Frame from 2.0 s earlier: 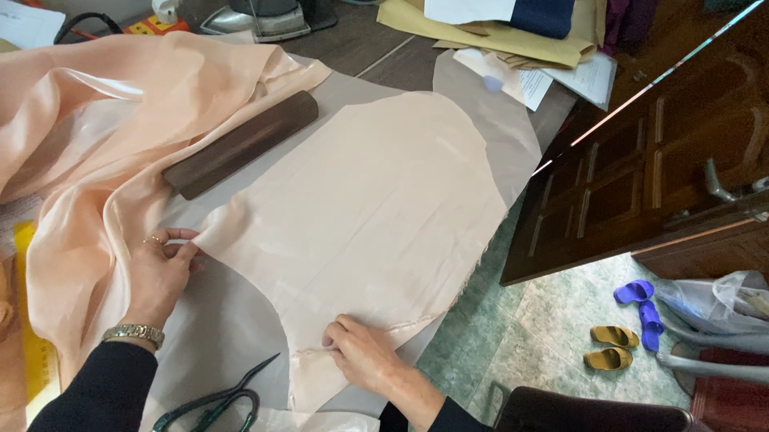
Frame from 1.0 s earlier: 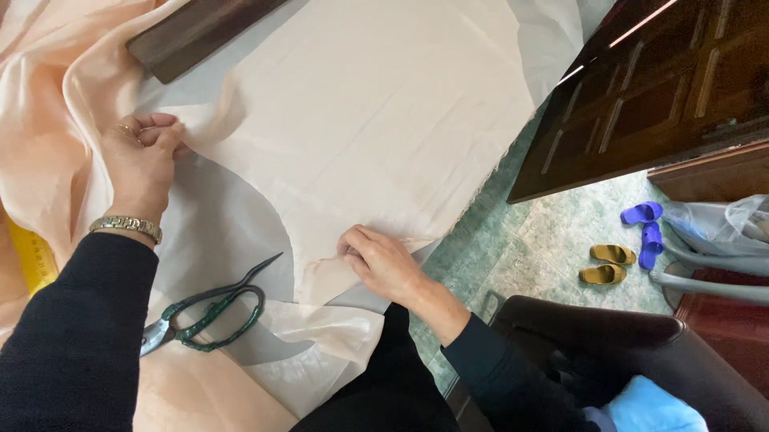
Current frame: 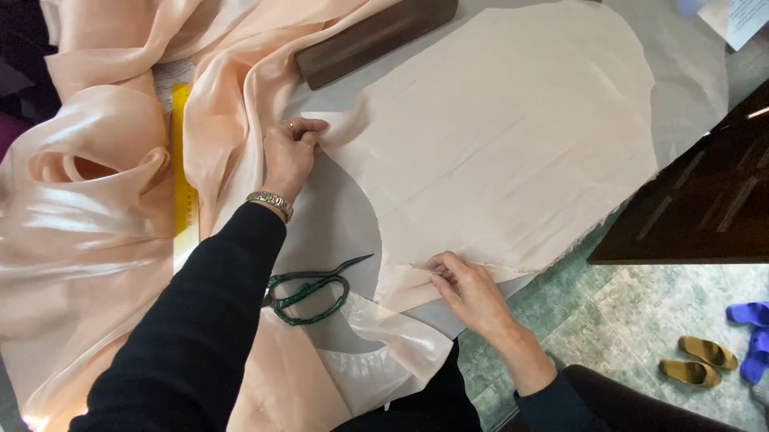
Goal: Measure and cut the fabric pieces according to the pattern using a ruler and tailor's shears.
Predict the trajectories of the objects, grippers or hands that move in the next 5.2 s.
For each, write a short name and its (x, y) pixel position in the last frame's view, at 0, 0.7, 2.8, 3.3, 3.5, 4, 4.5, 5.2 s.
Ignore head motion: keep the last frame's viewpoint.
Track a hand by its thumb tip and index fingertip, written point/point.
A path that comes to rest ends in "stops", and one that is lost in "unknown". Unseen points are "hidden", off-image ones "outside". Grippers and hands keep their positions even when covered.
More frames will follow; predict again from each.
right hand: (434, 278)/(429, 268) (438, 276)/(428, 264) (430, 281)/(426, 283) (425, 274)/(424, 279) (425, 275)/(421, 281) (427, 285)/(424, 281) (431, 284)/(430, 288) (430, 289)/(434, 289)

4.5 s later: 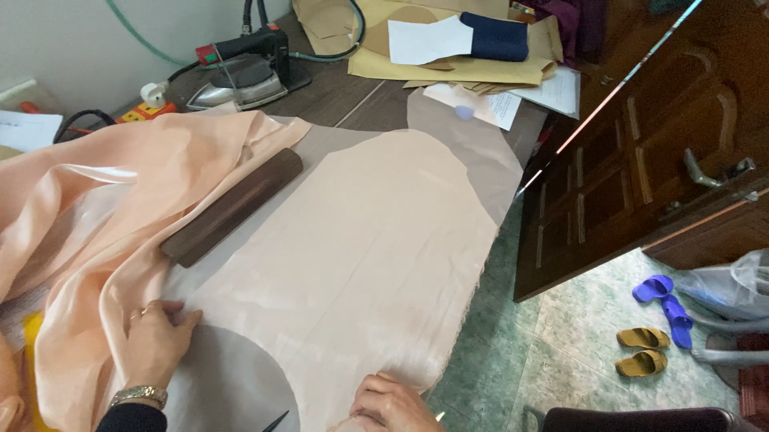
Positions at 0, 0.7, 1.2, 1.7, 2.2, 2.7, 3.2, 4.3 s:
pale peach cut fabric panel: (367, 270) (366, 268) (362, 267) (362, 269) (361, 268) (356, 268) (341, 270) (350, 265)
left hand: (198, 312)/(179, 306) (185, 290)/(176, 296) (170, 301)/(165, 300) (163, 315)/(173, 317) (169, 317)/(118, 287) (189, 326)/(174, 321) outside outside
right hand: (352, 413)/(354, 418) (353, 419)/(357, 417) (358, 426)/(358, 417) outside/(362, 423) (362, 431)/(359, 427) outside outside outside

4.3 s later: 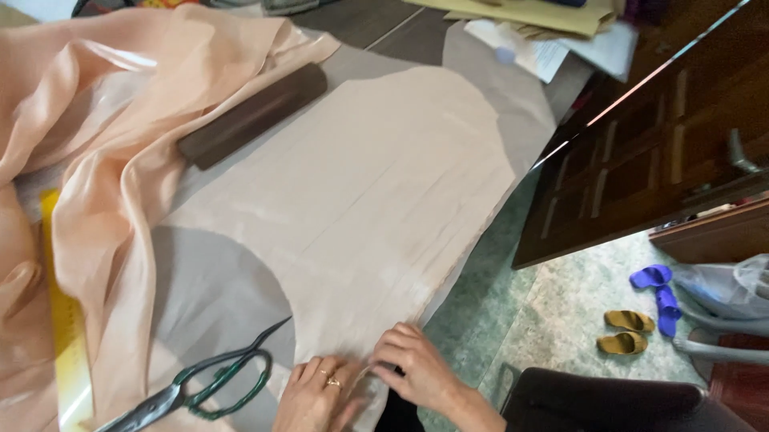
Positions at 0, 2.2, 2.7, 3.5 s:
pale peach cut fabric panel: (367, 198) (354, 213) (356, 212) (358, 204)
right hand: (368, 372)/(369, 365) (522, 180)/(520, 177) (516, 181)/(515, 179) (517, 162)/(509, 180)

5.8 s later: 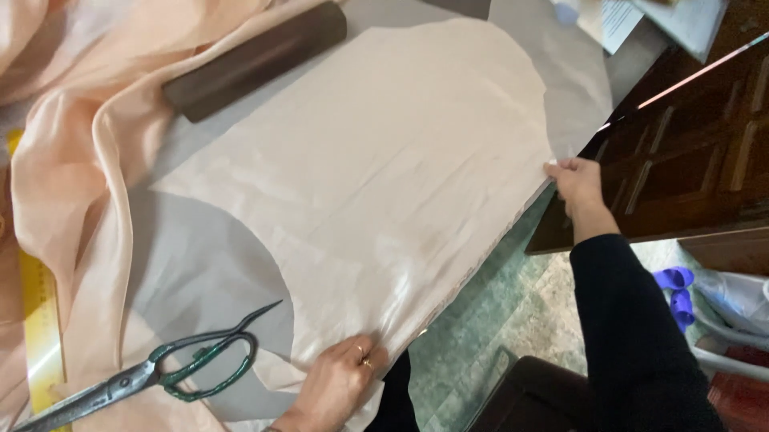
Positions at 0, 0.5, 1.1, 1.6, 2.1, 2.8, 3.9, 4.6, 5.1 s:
left hand: (370, 363)/(376, 361) (385, 356)/(383, 351) (350, 349)/(343, 324) (265, 272)/(262, 256) (264, 288)/(261, 273) (264, 293)/(265, 274) (262, 291)/(263, 275) (261, 294)/(260, 279) (259, 295)/(258, 279)
right hand: (545, 165)/(552, 171) (545, 159)/(553, 167) (498, 202)/(506, 182) (430, 229)/(440, 197) (404, 169)/(391, 167) (413, 150)/(400, 155) (413, 166)/(406, 171) (380, 231)/(373, 238) (371, 263)/(363, 267)

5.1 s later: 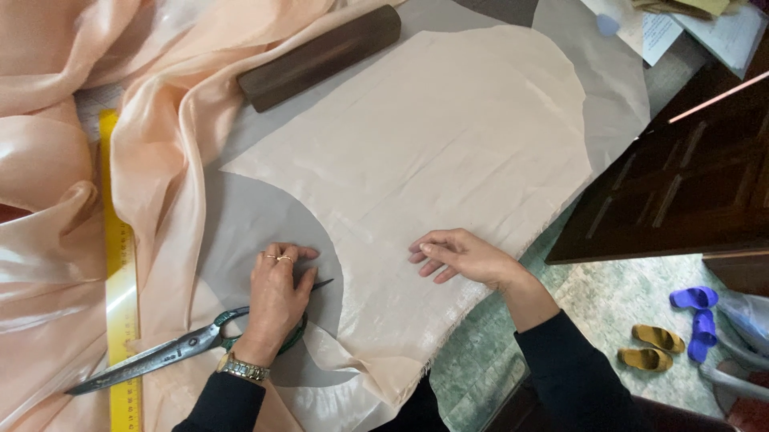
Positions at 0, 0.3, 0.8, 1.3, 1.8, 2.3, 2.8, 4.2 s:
left hand: (312, 273)/(312, 259) (315, 272)/(316, 258) (313, 254)/(315, 244) (273, 209)/(267, 186) (267, 202)/(267, 186) (265, 208)/(265, 194) (268, 211)/(266, 195) (328, 203)/(339, 183)
right hand: (421, 248)/(410, 253) (416, 249)/(405, 254) (402, 235)/(391, 246) (403, 180)/(395, 189) (369, 113)/(358, 118) (356, 92)/(346, 99) (357, 108)/(350, 116) (419, 192)/(407, 197)

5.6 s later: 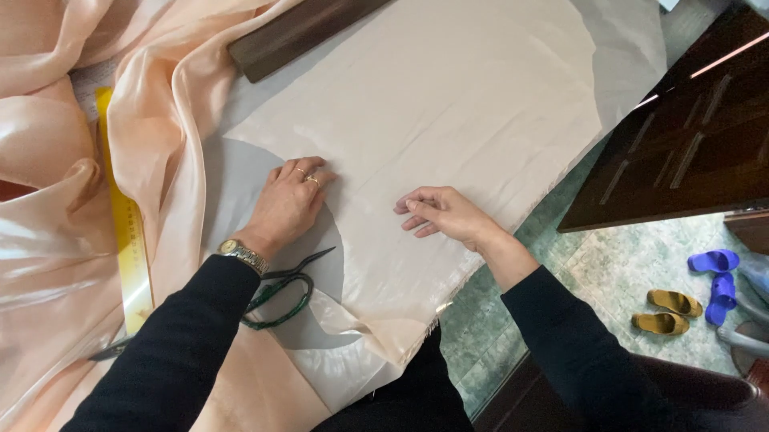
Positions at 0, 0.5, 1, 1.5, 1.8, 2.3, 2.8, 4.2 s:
green-handled tailor's shears: (258, 300) (258, 300) (258, 300) (258, 300) (258, 300) (258, 300) (208, 310) (502, 303)
left hand: (319, 195)/(329, 180) (299, 291)/(311, 272) (398, 358)/(407, 307) (385, 316)/(380, 316) (382, 321)/(376, 320) (201, 331)/(194, 296) (207, 325)/(209, 294) (398, 393)/(386, 371)
right hand: (407, 204)/(397, 205) (415, 236)/(404, 235) (419, 236)/(407, 239) (439, 236)/(426, 238) (437, 240)/(424, 241) (327, 273)/(321, 265) (292, 287)/(273, 276) (490, 305)/(480, 299)

